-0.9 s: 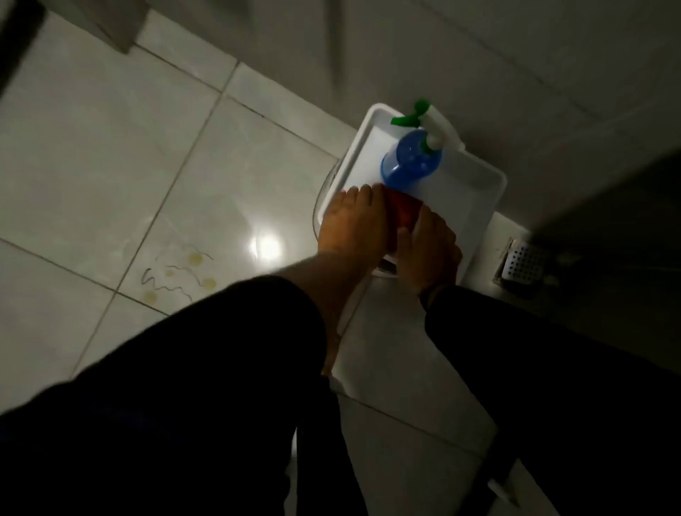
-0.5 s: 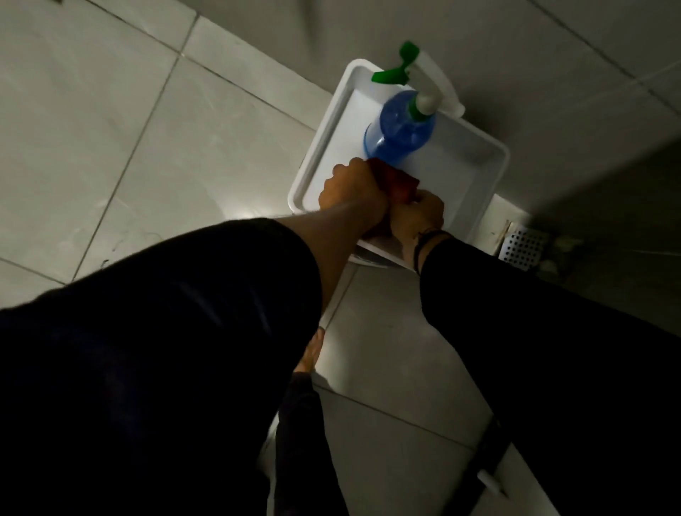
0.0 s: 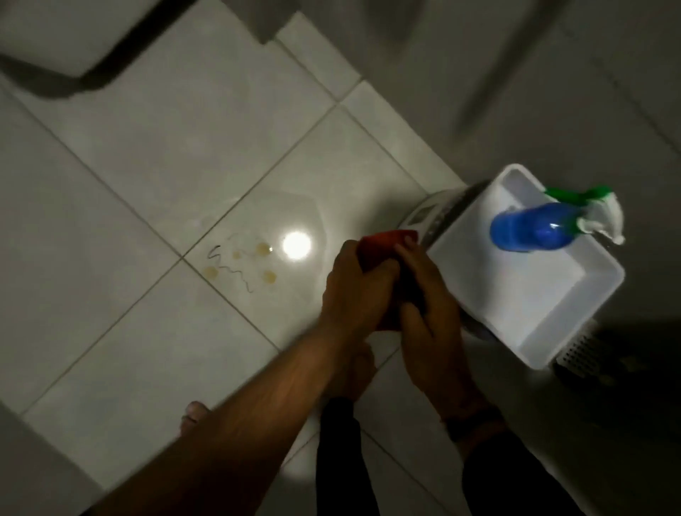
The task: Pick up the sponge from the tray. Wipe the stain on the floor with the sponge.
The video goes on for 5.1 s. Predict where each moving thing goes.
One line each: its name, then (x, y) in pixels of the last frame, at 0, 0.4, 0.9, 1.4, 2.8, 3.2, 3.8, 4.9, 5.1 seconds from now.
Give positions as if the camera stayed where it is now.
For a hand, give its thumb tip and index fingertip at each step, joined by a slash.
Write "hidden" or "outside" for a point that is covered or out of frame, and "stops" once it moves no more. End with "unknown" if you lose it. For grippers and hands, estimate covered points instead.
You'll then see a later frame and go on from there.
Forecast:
red sponge: (389, 271) (256, 240) (204, 243) (219, 267) (253, 244) (239, 247) (204, 227) (223, 241) (253, 309)
left hand: (386, 263)/(381, 249) (200, 262)/(214, 265) (203, 305)/(178, 290) stops
right hand: (381, 302)/(384, 250) (244, 241)/(254, 215) (196, 261)/(188, 232) (216, 291)/(205, 268) (238, 250)/(241, 223) (221, 263)/(226, 236) (210, 237)/(202, 215) (218, 255)/(214, 229) (252, 331)/(234, 307)

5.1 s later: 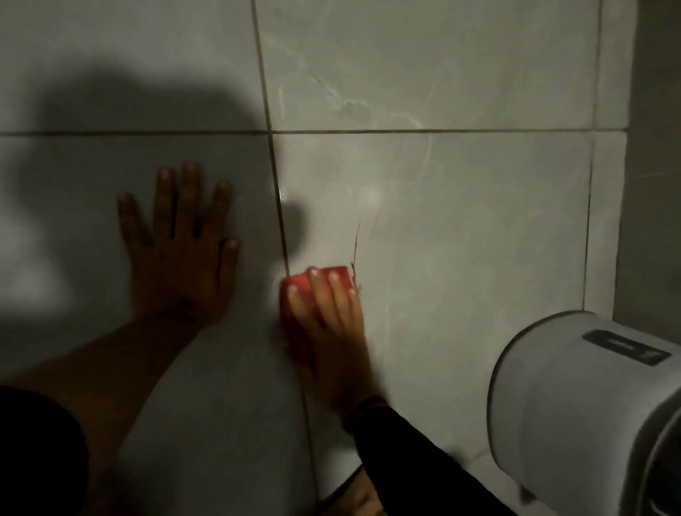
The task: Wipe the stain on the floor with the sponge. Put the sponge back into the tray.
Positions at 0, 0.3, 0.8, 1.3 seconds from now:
red sponge: (317, 309) (462, 253) outside outside
left hand: (228, 240)/(217, 182) (231, 251)/(218, 195) outside outside
right hand: (285, 340)/(292, 284) (455, 250)/(463, 238) outside outside

